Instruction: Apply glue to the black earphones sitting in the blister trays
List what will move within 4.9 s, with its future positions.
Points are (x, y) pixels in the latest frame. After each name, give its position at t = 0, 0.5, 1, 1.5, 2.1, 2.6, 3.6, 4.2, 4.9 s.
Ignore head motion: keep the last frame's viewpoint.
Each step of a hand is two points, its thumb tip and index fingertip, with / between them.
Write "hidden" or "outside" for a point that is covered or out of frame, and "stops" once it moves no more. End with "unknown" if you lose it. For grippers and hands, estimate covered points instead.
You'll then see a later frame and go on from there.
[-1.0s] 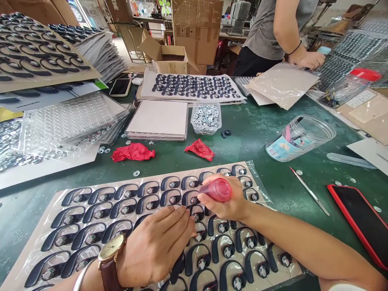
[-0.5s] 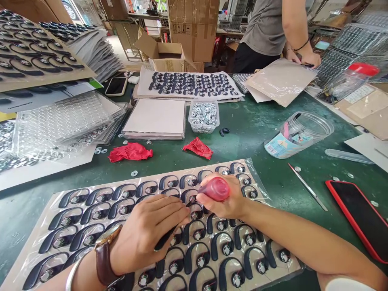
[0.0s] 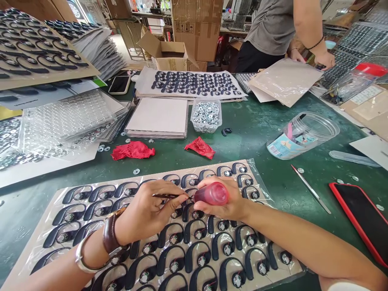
red glue squeeze bottle: (212, 194) (231, 167) (219, 156) (207, 170) (208, 168) (210, 169) (206, 176) (231, 161) (229, 160)
black tweezers: (170, 196) (173, 215) (173, 239) (180, 215) (179, 212) (179, 211) (173, 177) (180, 196) (201, 210)
left hand: (184, 197)/(187, 200) (184, 209)/(193, 211) (180, 221)/(193, 210) (183, 209)/(193, 200) (182, 209)/(194, 199) (185, 206)/(194, 198) (183, 179)/(186, 182) (189, 191)/(195, 193) (206, 200)/(213, 193)
right hand: (195, 207)/(199, 192) (223, 165)/(220, 177) (208, 159)/(211, 167) (192, 178)/(197, 171) (194, 173)/(199, 173) (195, 174)/(200, 173) (192, 186)/(197, 176) (223, 163)/(220, 168) (217, 165)/(218, 162)

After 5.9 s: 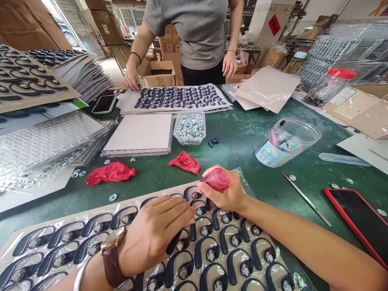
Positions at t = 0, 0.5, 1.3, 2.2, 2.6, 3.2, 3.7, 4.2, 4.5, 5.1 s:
red glue squeeze bottle: (215, 179) (217, 179) (211, 191) (223, 194) (221, 199) (225, 195) (226, 196) (223, 199) (222, 210) (239, 200)
black tweezers: (176, 236) (173, 222) (178, 189) (190, 276) (189, 281) (189, 280) (180, 261) (176, 229) (175, 217) (181, 245)
left hand: (185, 222)/(197, 214) (185, 213)/(195, 209) (190, 190)/(193, 196) (196, 261)/(206, 242) (197, 263)/(207, 241) (199, 259)/(208, 242) (193, 241)/(206, 234) (191, 223)/(200, 222) (191, 217)/(196, 218) (195, 237)/(203, 234)
right hand: (200, 185)/(204, 186) (201, 185)/(206, 190) (196, 204)/(201, 190) (208, 203)/(211, 202) (204, 213)/(210, 205) (209, 203)/(212, 201) (210, 203)/(214, 207) (207, 210)/(212, 206) (204, 228)/(207, 207) (223, 208)/(228, 213)

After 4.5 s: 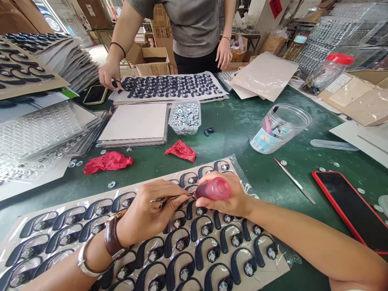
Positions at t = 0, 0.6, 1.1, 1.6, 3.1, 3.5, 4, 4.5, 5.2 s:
red glue squeeze bottle: (213, 190) (228, 180) (224, 200) (222, 204) (225, 202) (225, 220) (245, 202) (234, 226) (241, 227)
black tweezers: (170, 198) (175, 221) (188, 283) (188, 282) (175, 232) (174, 218) (178, 276) outside outside
left hand: (184, 197)/(190, 198) (188, 214)/(196, 211) (192, 263)/(203, 241) (193, 264)/(205, 242) (192, 226)/(201, 226) (192, 217)/(197, 219) (196, 258)/(205, 246) outside/(211, 276) outside/(212, 275)
right hand: (197, 206)/(200, 189) (213, 186)/(218, 192) (207, 214)/(210, 202) (206, 218)/(210, 205) (207, 215)/(212, 207) (209, 247)/(211, 212) (232, 208)/(231, 208) (215, 243)/(218, 224) (220, 237)/(222, 225)

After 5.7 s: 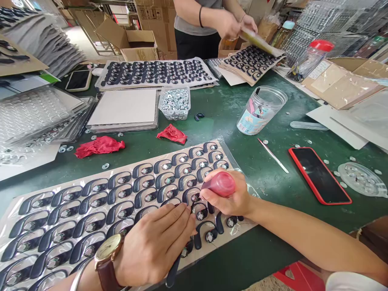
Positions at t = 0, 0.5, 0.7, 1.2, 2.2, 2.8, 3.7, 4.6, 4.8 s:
red glue squeeze bottle: (219, 185) (217, 187) (215, 189) (236, 174) (224, 210) (228, 207) (226, 212) (242, 236) (241, 241)
black tweezers: (178, 257) (166, 231) (167, 212) (166, 220) outside outside (168, 240) (207, 256) (207, 257)
left hand: (183, 238)/(196, 222) (180, 218)/(193, 212) (182, 208)/(190, 206) (184, 211)/(191, 210) (192, 276)/(203, 252) (189, 274)/(202, 249) (186, 232)/(197, 232) outside/(211, 280) outside/(212, 281)
right hand: (202, 192)/(205, 190) (201, 196)/(204, 193) (199, 203)/(202, 191) (221, 196)/(219, 186) (206, 223)/(209, 209) (210, 216)/(215, 205) (208, 229)/(213, 211) (223, 255)/(224, 230) (220, 263)/(221, 233)

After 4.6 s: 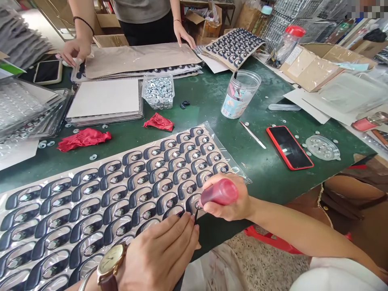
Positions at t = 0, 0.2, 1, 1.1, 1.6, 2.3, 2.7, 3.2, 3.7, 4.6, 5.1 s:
red glue squeeze bottle: (219, 193) (218, 197) (224, 194) (224, 194) (223, 196) (220, 201) (237, 200) (240, 153) (240, 161) stops
black tweezers: (195, 218) (195, 219) (196, 216) (196, 216) (177, 249) (170, 219) (170, 218) (169, 228) (173, 231) (103, 257) (164, 242)
left hand: (188, 254)/(199, 234) (188, 254)/(199, 234) (187, 252)/(199, 232) (187, 252)/(199, 232) (186, 235)/(198, 226) (187, 213)/(195, 213) (185, 214)/(194, 212) (182, 229)/(194, 218) (187, 231)/(197, 222) (136, 248)/(150, 235) unknown
right hand: (204, 207)/(206, 191) (202, 213)/(203, 194) (208, 203)/(210, 192) (208, 203)/(211, 195) (207, 206)/(211, 197) (205, 217)/(208, 196) (218, 218)/(219, 187) (247, 179)/(231, 171) (218, 211)/(203, 206) (234, 197)/(214, 190) (213, 157)/(205, 157)

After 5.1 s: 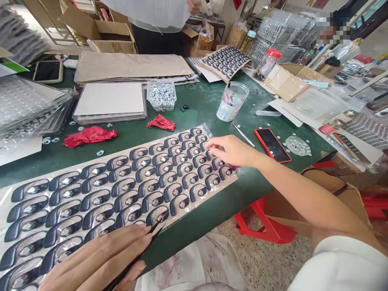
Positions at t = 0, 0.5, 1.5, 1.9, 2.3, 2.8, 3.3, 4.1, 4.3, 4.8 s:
black tweezers: (181, 208) (217, 200) (231, 191) (232, 192) (223, 196) (235, 191) (240, 197) hidden hidden hidden
right hand: (213, 150)/(206, 151) (222, 201)/(219, 199) (224, 194)/(219, 193) (224, 195)/(219, 192) (217, 199)/(212, 198) (227, 194)/(223, 192) (247, 202)/(236, 193) (228, 202)/(216, 192) (231, 202)/(216, 191) (231, 201)/(216, 192)

